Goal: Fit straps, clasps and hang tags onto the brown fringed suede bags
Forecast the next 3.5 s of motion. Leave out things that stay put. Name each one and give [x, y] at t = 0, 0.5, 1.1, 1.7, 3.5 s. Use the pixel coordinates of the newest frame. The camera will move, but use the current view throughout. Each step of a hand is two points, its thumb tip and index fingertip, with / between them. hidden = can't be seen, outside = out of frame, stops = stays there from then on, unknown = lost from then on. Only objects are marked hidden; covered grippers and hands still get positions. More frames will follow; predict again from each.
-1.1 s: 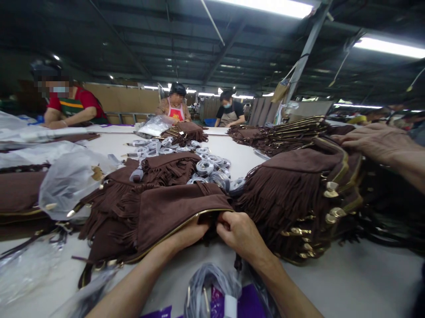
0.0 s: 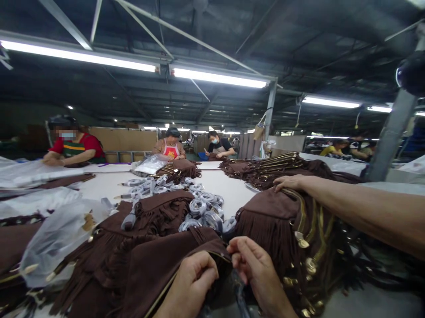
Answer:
brown fringed suede bag: [166, 269] [165, 271] [163, 272] [159, 272] [169, 282]
left hand: [215, 273]/[216, 283] [216, 274]/[213, 284] [215, 261]/[212, 261] [212, 265]/[213, 278] outside
right hand: [236, 241]/[228, 247] [220, 257]/[216, 256] [220, 255]/[218, 256] [215, 259]/[216, 264] outside

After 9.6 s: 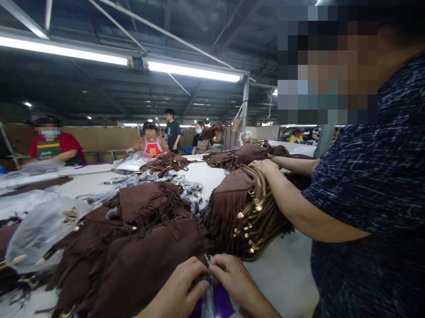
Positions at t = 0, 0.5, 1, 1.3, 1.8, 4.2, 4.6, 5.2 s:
brown hang tag with white string: hidden [222, 249] [192, 259] [234, 315] [209, 288] hidden hidden [210, 269]
left hand: [206, 286]/[212, 289] [207, 269]/[209, 279] [208, 247]/[208, 253] [204, 288]/[199, 287] [197, 298]/[200, 292] unknown
right hand: [210, 270]/[210, 276] [215, 261]/[223, 269] [191, 248]/[194, 256] [220, 287]/[228, 299] [218, 288]/[215, 300] unknown

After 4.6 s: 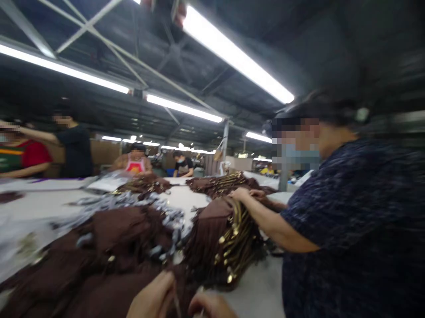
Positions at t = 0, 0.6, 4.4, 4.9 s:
brown fringed suede bag: [126, 230] [126, 230] [124, 235] [125, 197]
left hand: [185, 275]/[186, 278] outside [101, 217]/[95, 217] [126, 180]/[137, 169]
right hand: [208, 258]/[205, 258] [183, 302]/[181, 304] unknown

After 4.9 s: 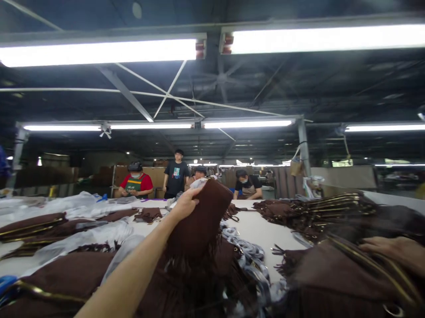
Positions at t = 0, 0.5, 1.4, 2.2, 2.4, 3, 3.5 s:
brown fringed suede bag: [199, 221] outside outside outside outside outside outside
left hand: [200, 205]/[208, 194] outside outside outside outside unknown

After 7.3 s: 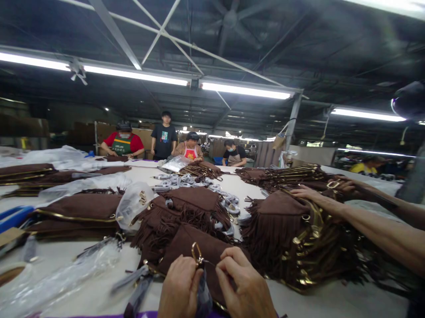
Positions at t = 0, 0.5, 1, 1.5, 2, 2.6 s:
brown fringed suede bag: [199, 250] [199, 250] [199, 250] [199, 250] [199, 250] [214, 258]
coiled wrapped strap with gold clasp: [203, 290] [206, 291] [213, 292] [220, 302] outside outside
left hand: [197, 269]/[200, 275] [202, 271]/[205, 273] [210, 278]/[215, 270] [225, 270]/[227, 283] [290, 252]/[300, 274] [209, 247]/[211, 255]
right hand: [222, 266]/[218, 279] [225, 271]/[222, 284] [222, 271]/[218, 284] [228, 281]/[225, 294] [279, 295]/[274, 307] [243, 305]/[244, 316]

